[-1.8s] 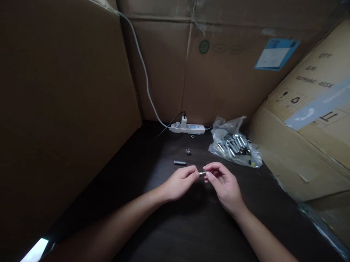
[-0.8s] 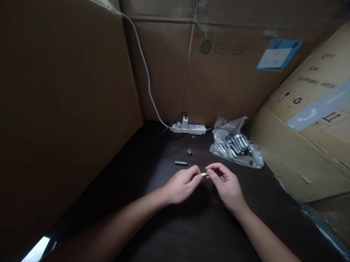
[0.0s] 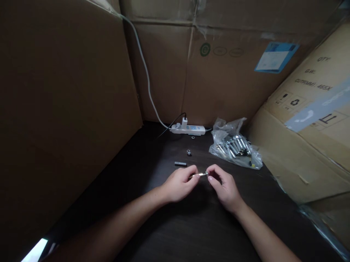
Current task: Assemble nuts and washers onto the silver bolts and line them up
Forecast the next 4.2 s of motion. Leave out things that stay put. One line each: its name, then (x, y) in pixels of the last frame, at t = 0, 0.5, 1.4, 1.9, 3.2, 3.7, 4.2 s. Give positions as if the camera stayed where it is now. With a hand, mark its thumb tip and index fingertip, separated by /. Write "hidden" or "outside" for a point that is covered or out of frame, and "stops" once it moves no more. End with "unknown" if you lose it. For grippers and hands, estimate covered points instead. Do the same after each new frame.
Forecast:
brass-tinted bolt with nut: (201, 175) (201, 179) (198, 174) (197, 173) (194, 173) (194, 173) (193, 170)
left hand: (199, 175)/(194, 182) (200, 180)/(196, 186) (197, 175)/(192, 181) (196, 174)/(191, 180) (194, 174)/(190, 179) (194, 174)/(189, 179) (193, 170)/(190, 176)
right hand: (208, 176)/(207, 178) (207, 173)/(212, 186) (207, 172)/(204, 177) stops

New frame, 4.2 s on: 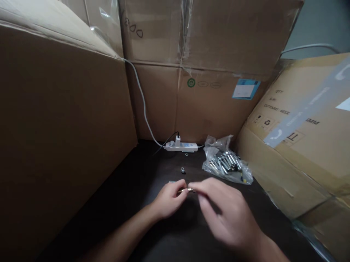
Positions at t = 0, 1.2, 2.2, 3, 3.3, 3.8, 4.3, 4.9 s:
brass-tinted bolt with nut: (188, 190) (190, 193) (190, 193) (196, 192) (198, 187) (221, 165) (228, 159) (228, 163)
left hand: (188, 190)/(185, 196) (189, 193)/(185, 199) (189, 194)/(185, 199) (193, 195)/(189, 201) (194, 198)/(191, 202) (191, 197)/(193, 199) (188, 199)/(193, 200) (178, 186)/(179, 185)

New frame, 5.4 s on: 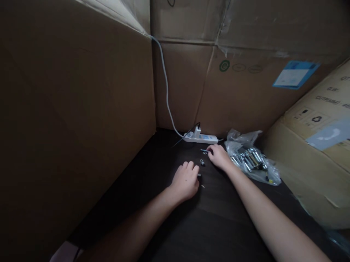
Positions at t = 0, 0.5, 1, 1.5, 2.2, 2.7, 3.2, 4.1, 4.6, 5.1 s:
silver metal sleeve: (198, 175) (198, 174) (208, 175) (209, 176) (212, 177) (216, 189) (220, 185) (222, 181) (218, 183) (218, 186)
silver threaded bolt: (205, 151) (213, 174) (220, 177) (221, 178) (217, 182) (215, 185) (219, 180) (220, 178) (216, 180) (217, 182)
flat silver washer: (205, 153) (207, 172) (211, 172) (211, 172) (211, 172) (211, 172) (211, 172) (206, 179) (211, 176) (217, 179)
left hand: (196, 179)/(197, 176) (195, 177)/(196, 174) (208, 179)/(212, 176) (208, 181)/(213, 177) (215, 184)/(215, 182) (214, 194)/(217, 190) (193, 169)/(197, 168) (204, 180)/(207, 177) (210, 176)/(208, 177) (214, 179)/(216, 176)
right hand: (209, 152)/(207, 151) (219, 177)/(215, 175) (227, 182)/(222, 180) (228, 182)/(223, 179) (220, 189)/(216, 185) (216, 190)/(211, 181) (219, 186)/(214, 183) (221, 183)/(217, 181) (220, 186)/(214, 184) (218, 188)/(213, 184)

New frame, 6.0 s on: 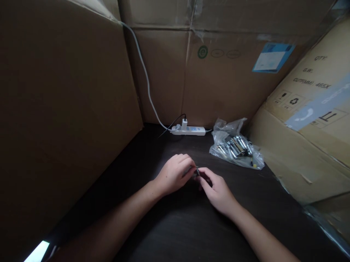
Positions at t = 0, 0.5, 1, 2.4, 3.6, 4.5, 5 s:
silver hex nut: (189, 162) (189, 162) (189, 162) (189, 162) (189, 164) (194, 167) (196, 168)
left hand: (195, 169)/(194, 170) (193, 167)/(193, 167) (192, 164)/(191, 166) (190, 161)/(187, 164) (188, 167)/(191, 164) (192, 168)/(194, 167) (196, 173)/(196, 170)

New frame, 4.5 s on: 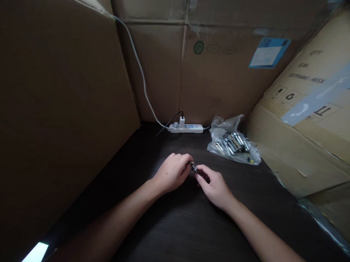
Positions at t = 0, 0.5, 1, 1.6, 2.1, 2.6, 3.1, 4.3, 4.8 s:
right hand: (196, 175)/(193, 174) (197, 175)/(191, 169) (197, 174)/(191, 166) (197, 175)/(192, 169) stops

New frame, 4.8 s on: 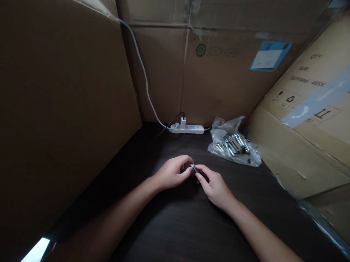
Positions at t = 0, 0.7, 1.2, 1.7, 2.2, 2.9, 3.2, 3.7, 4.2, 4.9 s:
silver metal sleeve: (198, 172) (198, 172) (199, 170) (199, 170) (201, 171) (239, 144) (241, 138) hidden hidden hidden
silver threaded bolt: (195, 170) (195, 170) (196, 168) (196, 169) (197, 169) (237, 143) (240, 137) hidden hidden hidden
silver sleeved bolt with nut: hidden hidden hidden hidden hidden hidden hidden hidden (231, 150) (196, 169)
left hand: (191, 169)/(194, 167) (193, 168)/(188, 169) (194, 168)/(192, 171) (195, 170)/(193, 172) (196, 169)/(194, 171) (191, 172)/(192, 173) (189, 173)/(192, 175) (190, 177)/(192, 177) (191, 177)/(193, 177) (193, 174)/(195, 169)
right hand: (197, 175)/(191, 169) (197, 175)/(190, 169) (200, 172)/(193, 169) (201, 171)/(195, 173) (200, 173)/(196, 170) (234, 143)/(235, 141) (238, 138)/(239, 138) (232, 147)/(233, 148) (226, 150)/(229, 150) (201, 175)/(196, 170)

